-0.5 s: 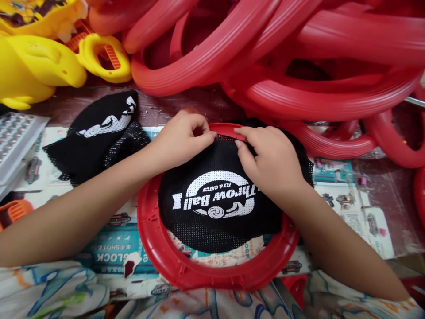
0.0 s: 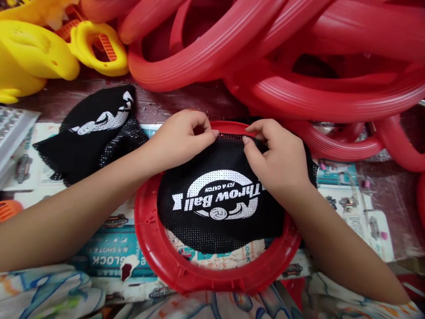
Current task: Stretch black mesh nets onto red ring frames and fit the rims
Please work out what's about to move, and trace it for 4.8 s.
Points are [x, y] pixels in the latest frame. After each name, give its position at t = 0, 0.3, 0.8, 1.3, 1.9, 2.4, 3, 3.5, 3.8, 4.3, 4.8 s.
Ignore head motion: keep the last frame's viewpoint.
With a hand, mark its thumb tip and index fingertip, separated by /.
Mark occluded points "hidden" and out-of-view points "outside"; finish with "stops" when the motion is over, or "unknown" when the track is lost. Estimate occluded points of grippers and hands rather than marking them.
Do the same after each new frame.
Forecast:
red plastic ring frame: [218, 206] [218, 206] [218, 206] [218, 206] [215, 213] [212, 225] [210, 222] stops
left hand: [217, 132]/[206, 140] [217, 132]/[206, 139] [217, 134]/[223, 127] [214, 138]/[232, 135] [211, 140]/[228, 108] [232, 140]/[228, 139] [234, 147]/[226, 146] [230, 144]/[223, 145] [231, 144]/[222, 146] [229, 145]/[219, 147] [227, 146]/[220, 148]
right hand: [249, 137]/[242, 132] [250, 137]/[237, 136] [248, 138]/[236, 135] [248, 142]/[239, 138] [251, 145]/[245, 135] [245, 155]/[237, 157] [252, 153]/[239, 152] [253, 155]/[237, 150] [255, 155]/[238, 149] [252, 155]/[239, 152] [251, 156]/[238, 153]

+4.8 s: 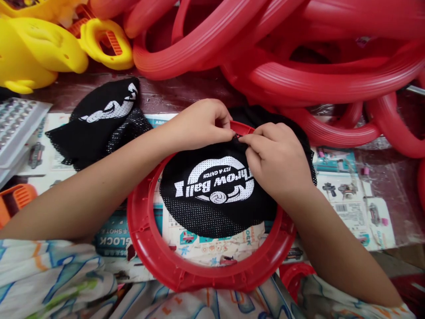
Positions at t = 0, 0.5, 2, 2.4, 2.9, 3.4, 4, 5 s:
black mesh net with white logo: [216, 183] [215, 181] [211, 181] [212, 180] [198, 182] [129, 218] hidden [225, 189]
red plastic ring frame: [211, 206] [209, 203] [209, 214] [208, 214] [192, 206] [160, 225] hidden [248, 208]
pile of black mesh nets: [279, 121] [279, 121] [279, 121] [279, 121] [279, 121] hidden hidden [280, 163]
left hand: [228, 133]/[221, 135] [221, 123]/[214, 124] [213, 133]/[207, 135] [213, 134]/[207, 136] [179, 123]/[175, 121] unknown
right hand: [250, 141]/[239, 141] [251, 147]/[257, 145] [229, 131]/[228, 140] [230, 133]/[227, 140] [290, 96]/[283, 101] unknown

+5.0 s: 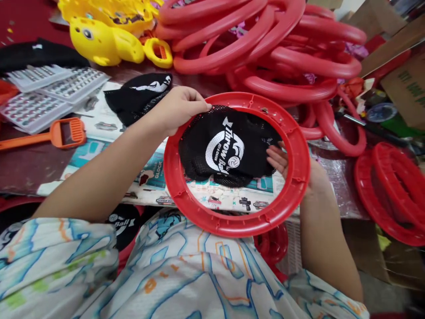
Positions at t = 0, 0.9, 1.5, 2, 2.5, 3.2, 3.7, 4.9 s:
red plastic ring frame: [236, 164] [222, 166] [218, 162] [219, 164] [216, 162] [212, 160] [213, 161] [214, 165]
pile of black mesh nets: [262, 151] [258, 115] stops
left hand: [211, 108]/[204, 110] [219, 114]/[216, 117] unknown
right hand: [290, 144]/[280, 144] [235, 131]/[232, 134] [229, 114]/[220, 114] [228, 117]/[223, 123] [228, 118]/[225, 114] [229, 114]/[228, 120] [229, 115]/[228, 121] [238, 115]/[234, 120]

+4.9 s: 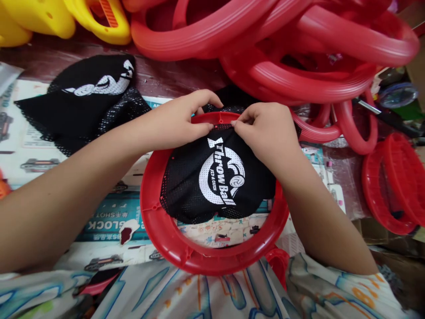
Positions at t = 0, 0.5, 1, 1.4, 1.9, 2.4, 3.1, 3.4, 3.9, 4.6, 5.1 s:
black mesh net with white logo: [218, 175] [211, 177] [200, 185] [203, 181] [206, 180] [208, 180] [204, 181] [206, 182] [205, 187] [200, 190] [198, 186]
red plastic ring frame: [214, 193] [210, 194] [202, 196] [204, 198] [212, 194] [214, 195] [208, 195] [207, 195] [205, 197] stops
left hand: [211, 128]/[221, 110] [211, 124]/[203, 122] [214, 99]/[197, 122] [217, 121]/[215, 121] [221, 124]/[209, 123] [214, 121]/[205, 122] [214, 126]/[230, 113] [231, 120]/[219, 114] [235, 122]/[227, 103] [222, 123]/[201, 122] [217, 121]/[198, 119]
right hand: [240, 121]/[235, 128] [227, 118]/[227, 124] [233, 133]/[226, 138] [233, 125]/[228, 130] [232, 118]/[230, 126] [234, 128]/[233, 128] [237, 124]/[232, 131] [244, 121]/[241, 128] [249, 120]/[245, 134] [239, 121]/[239, 129] [234, 132]/[234, 137]

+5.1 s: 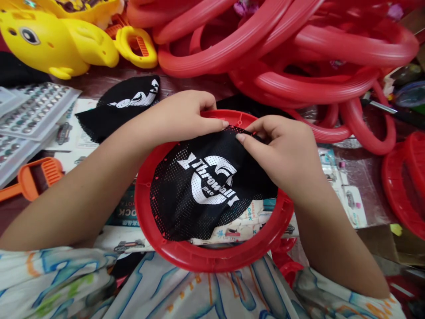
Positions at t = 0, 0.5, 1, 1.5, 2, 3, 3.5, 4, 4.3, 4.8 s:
red plastic ring frame: [214, 191] [211, 193] [211, 192] [215, 194] [216, 195] [220, 198] [220, 197] [218, 198] stops
left hand: [226, 125]/[209, 124] [220, 125]/[228, 117] [230, 129]/[223, 129] [229, 126]/[222, 129] [230, 127]/[222, 130] [234, 137]/[231, 135] [237, 136]/[231, 135] [236, 134]/[230, 134] [233, 133]/[230, 133] [243, 137]/[245, 134]
right hand: [241, 133]/[241, 138] [245, 135]/[243, 142] [251, 133]/[236, 128] [249, 134]/[238, 134] [248, 134]/[240, 137] [240, 148]/[236, 148] [251, 142]/[239, 140] [250, 140]/[241, 143] [249, 142]/[244, 144] [254, 144]/[245, 135]

